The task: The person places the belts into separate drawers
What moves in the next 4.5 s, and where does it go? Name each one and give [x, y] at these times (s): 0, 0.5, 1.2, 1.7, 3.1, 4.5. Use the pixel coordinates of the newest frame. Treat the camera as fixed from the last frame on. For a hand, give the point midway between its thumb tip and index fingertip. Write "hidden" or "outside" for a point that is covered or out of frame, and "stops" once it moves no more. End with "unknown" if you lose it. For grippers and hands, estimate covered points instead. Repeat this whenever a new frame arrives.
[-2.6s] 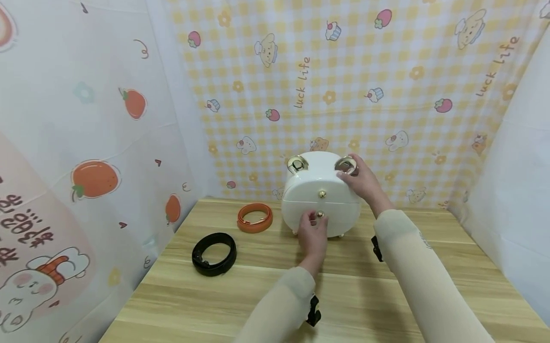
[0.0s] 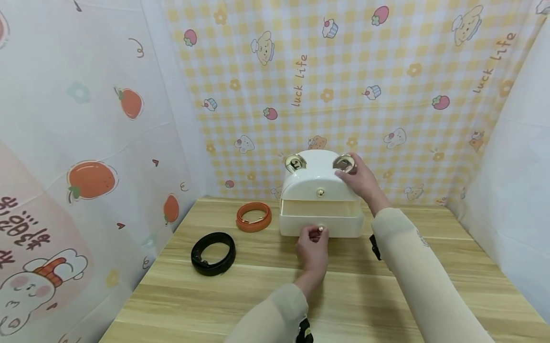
white middle drawer with gold knob: [321, 223] [321, 227] [322, 231] [323, 235] stops
left hand: [322, 230] [322, 235] [323, 240] [323, 245] [314, 248] [251, 218]

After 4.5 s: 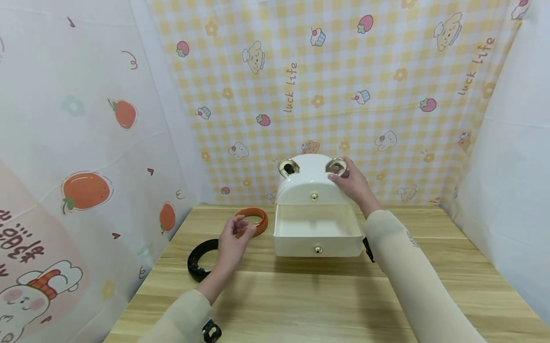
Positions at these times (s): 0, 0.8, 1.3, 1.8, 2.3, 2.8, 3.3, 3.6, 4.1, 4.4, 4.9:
left hand: [246, 222] [206, 226] [193, 237] [193, 243] [195, 249] stops

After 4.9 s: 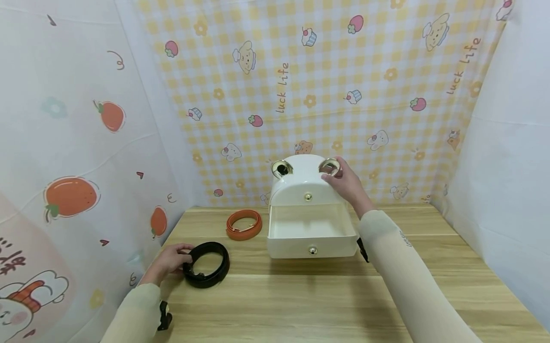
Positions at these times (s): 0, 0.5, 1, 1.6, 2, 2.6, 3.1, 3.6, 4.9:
coiled black belt: [206, 264] [209, 261] [213, 249] [220, 236] [229, 223] [255, 212] [280, 213] [292, 217] [307, 224]
left hand: [187, 256] [190, 254] [194, 243] [200, 228] [209, 212] [234, 201] [258, 203] [271, 206] [286, 214]

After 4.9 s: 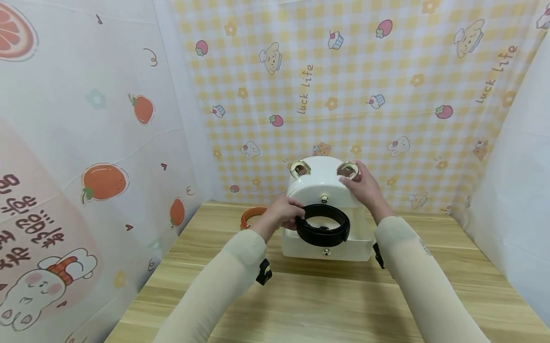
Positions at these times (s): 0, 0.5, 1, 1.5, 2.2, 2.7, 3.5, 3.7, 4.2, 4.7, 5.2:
coiled black belt: [323, 225] [323, 223] [323, 225] [323, 224] [325, 225] [335, 225] stops
left hand: [302, 213] [305, 213] [306, 216] [303, 216] [307, 219] [314, 216] [317, 207] [317, 206] [318, 214] [320, 231] [321, 242]

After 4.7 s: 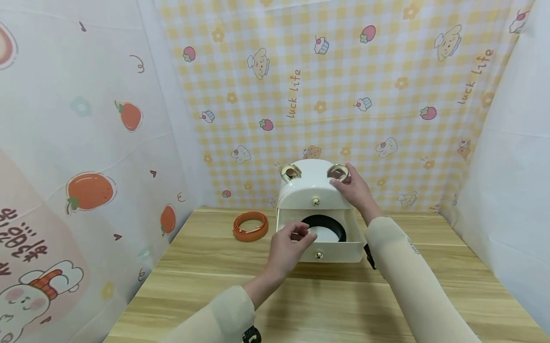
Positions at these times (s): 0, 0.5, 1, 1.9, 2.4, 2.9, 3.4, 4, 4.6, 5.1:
white middle drawer with gold knob: [319, 248] [319, 248] [319, 248] [320, 249] [319, 249] [318, 244] [315, 236] [316, 227] [315, 222] [314, 220]
left hand: [311, 233] [312, 244] [316, 252] [320, 260] [319, 258] [317, 253] [315, 243] [316, 234] [315, 227] [314, 222]

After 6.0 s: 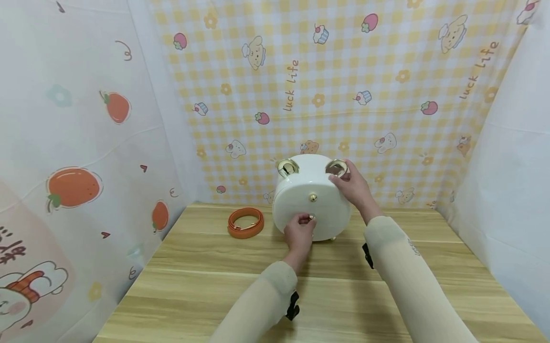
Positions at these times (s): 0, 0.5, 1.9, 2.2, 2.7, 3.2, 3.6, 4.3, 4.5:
left hand: [312, 219] [309, 222] [309, 236] [309, 236] [309, 237] [310, 237] [310, 236] [311, 242] [312, 246]

